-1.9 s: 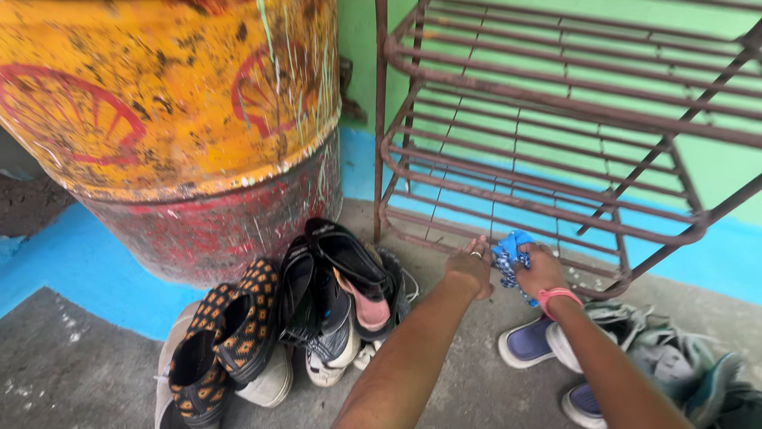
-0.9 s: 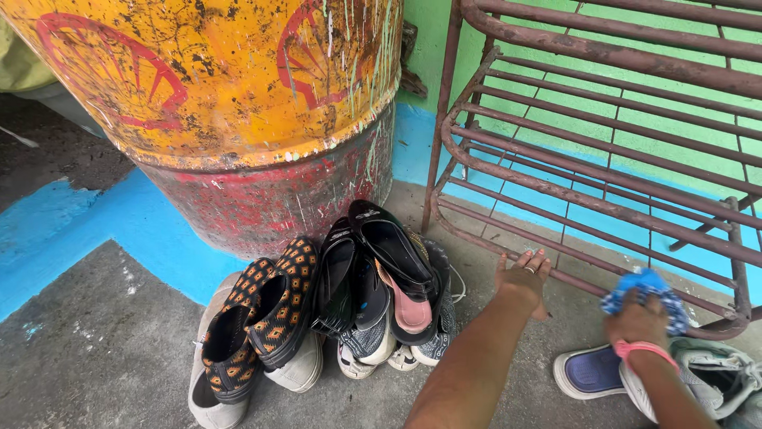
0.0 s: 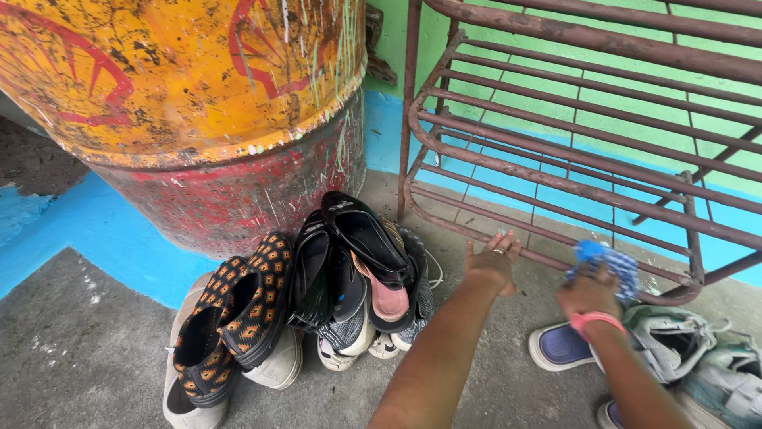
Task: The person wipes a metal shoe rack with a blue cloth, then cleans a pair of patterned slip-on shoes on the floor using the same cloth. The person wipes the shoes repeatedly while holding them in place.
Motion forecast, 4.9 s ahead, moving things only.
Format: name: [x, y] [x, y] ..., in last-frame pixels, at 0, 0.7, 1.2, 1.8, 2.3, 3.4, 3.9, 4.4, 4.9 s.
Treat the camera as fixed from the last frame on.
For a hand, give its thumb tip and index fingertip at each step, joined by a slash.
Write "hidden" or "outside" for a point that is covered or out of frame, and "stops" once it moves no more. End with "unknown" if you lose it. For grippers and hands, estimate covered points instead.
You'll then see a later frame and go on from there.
blue checkered cloth: [606, 266] [636, 272] [546, 249] [649, 270] [545, 241] [431, 197] [427, 197] [426, 206] [446, 190]
left hand: [511, 294]/[517, 239] [504, 291]/[516, 240] [500, 290]/[516, 242] [492, 288]/[517, 240] [502, 284]/[520, 244] [409, 222]/[385, 191] [414, 210]/[404, 201] [408, 226]/[402, 194] [411, 229]/[399, 189]
right hand: [565, 284]/[585, 257] [603, 291]/[629, 266] [534, 290]/[534, 250] [612, 289]/[643, 262] [541, 270]/[541, 239] [438, 229]/[417, 206] [425, 244]/[415, 207] [425, 238]/[423, 211] [442, 207]/[446, 193]

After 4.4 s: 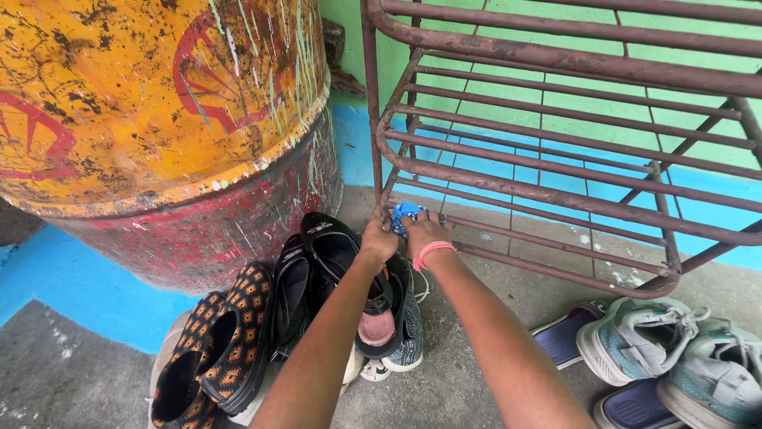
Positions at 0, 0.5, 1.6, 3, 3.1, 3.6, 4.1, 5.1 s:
blue checkered cloth: [407, 214] [426, 197] [410, 206] [428, 203] [430, 203] [414, 195] [470, 207] [503, 221]
left hand: [391, 236]/[382, 204] [393, 240]/[378, 200] [401, 256]/[398, 220] [401, 250]/[404, 215] [400, 253]/[402, 216] [400, 255]/[401, 215] [397, 254]/[402, 218] [467, 286]/[459, 229]
right hand: [409, 248]/[405, 220] [423, 215]/[426, 200] [412, 244]/[407, 210] [413, 231]/[424, 217] [418, 229]/[433, 223] [401, 216]/[406, 214] [480, 229]/[478, 222] [510, 247]/[501, 220]

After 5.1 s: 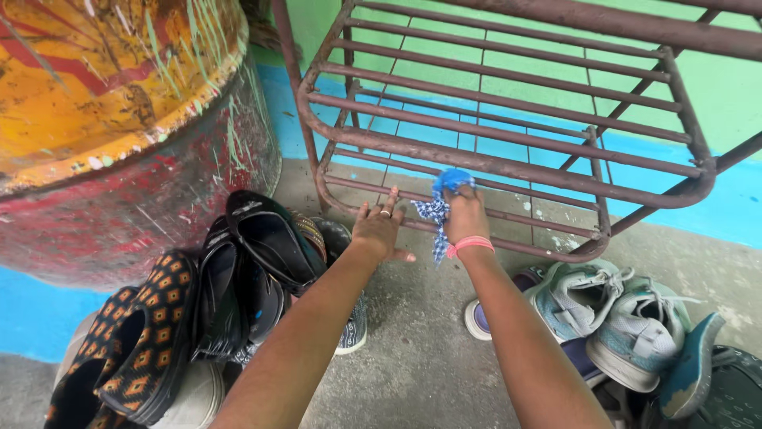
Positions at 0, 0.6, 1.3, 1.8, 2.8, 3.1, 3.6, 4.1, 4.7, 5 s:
blue checkered cloth: [446, 194] [435, 192] [412, 197] [419, 203] [463, 201] [515, 217] [461, 207] [506, 210] [518, 221] [501, 218]
left hand: [413, 264]/[403, 205] [408, 273]/[399, 210] [404, 276]/[396, 206] [406, 279]/[395, 207] [446, 267]/[444, 208] [447, 278]/[448, 204] [447, 282]/[445, 209] [444, 283]/[448, 205] stops
right hand: [454, 220]/[444, 193] [435, 212]/[427, 191] [419, 224]/[407, 206] [423, 232]/[406, 213] [467, 226]/[457, 205] [521, 226]/[513, 211] [472, 219]/[461, 208] [512, 219]/[503, 209] [531, 229]/[519, 218] [510, 223]/[497, 212]

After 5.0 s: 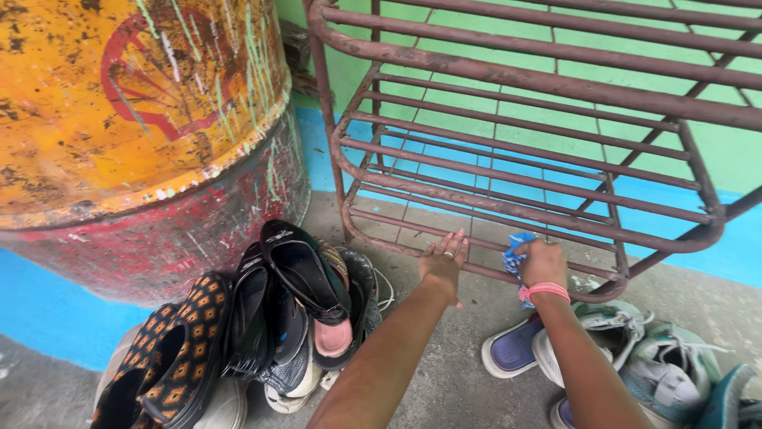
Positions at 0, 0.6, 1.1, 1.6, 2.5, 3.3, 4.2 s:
blue checkered cloth: [518, 255] [556, 271] [586, 258] [615, 268] [559, 270] [571, 257] [560, 246]
left hand: [456, 310]/[466, 240] [477, 296]/[470, 239] [505, 302]/[496, 243] [493, 313]/[499, 245] [491, 312]/[499, 243] [514, 278]/[505, 229] [513, 278]/[506, 232]
right hand: [527, 260]/[514, 249] [568, 270]/[563, 254] [561, 273]/[568, 270] [582, 274]/[594, 270] [574, 280]/[576, 276] [568, 249]/[606, 232] [568, 233]/[586, 235]

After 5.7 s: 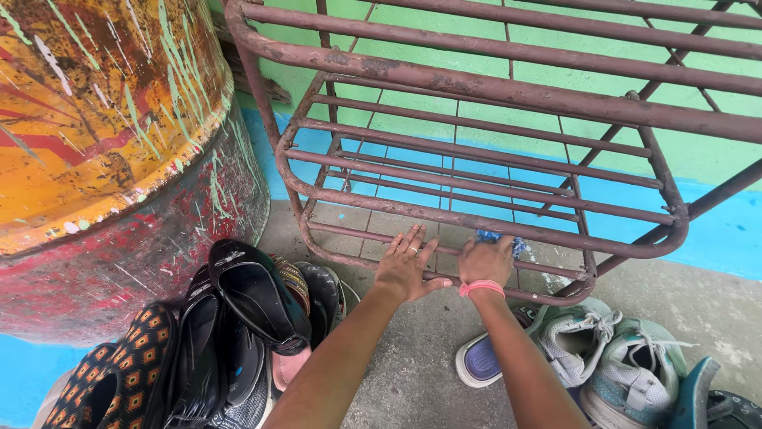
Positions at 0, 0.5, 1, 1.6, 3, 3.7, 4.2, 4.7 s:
blue checkered cloth: [498, 241] [459, 227] [428, 235] [442, 234] [429, 226] [325, 186] [399, 212] [318, 187]
left hand: [451, 285]/[435, 237] [438, 268]/[431, 231] [382, 254]/[368, 219] [383, 256]/[368, 220] [387, 252]/[366, 214] [334, 211]/[337, 200] [396, 239]/[406, 221] [324, 214]/[329, 212]
right hand: [470, 238]/[485, 249] [450, 239]/[460, 228] [379, 250]/[390, 231] [390, 228]/[412, 228] [418, 254]/[424, 237] [403, 247]/[412, 229] [399, 250]/[409, 240] [403, 250]/[409, 234]

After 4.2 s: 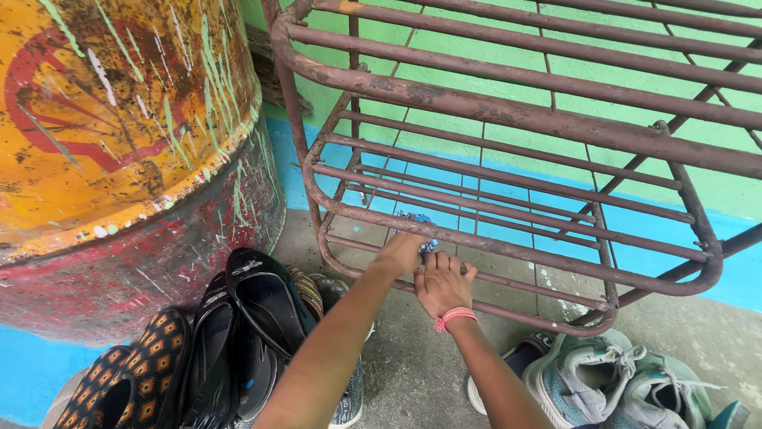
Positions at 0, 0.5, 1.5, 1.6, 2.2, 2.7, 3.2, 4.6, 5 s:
blue checkered cloth: [418, 229] [338, 199] [323, 216] [324, 215] [351, 220] [333, 204] [334, 218] [344, 192] [347, 194]
left hand: [413, 256]/[424, 238] [342, 227]/[347, 225] [335, 233]/[337, 228] [337, 231]/[339, 223] [350, 223]/[351, 213] [344, 216]/[345, 210] [341, 226]/[343, 217] [357, 217]/[361, 192] [353, 214]/[365, 201]

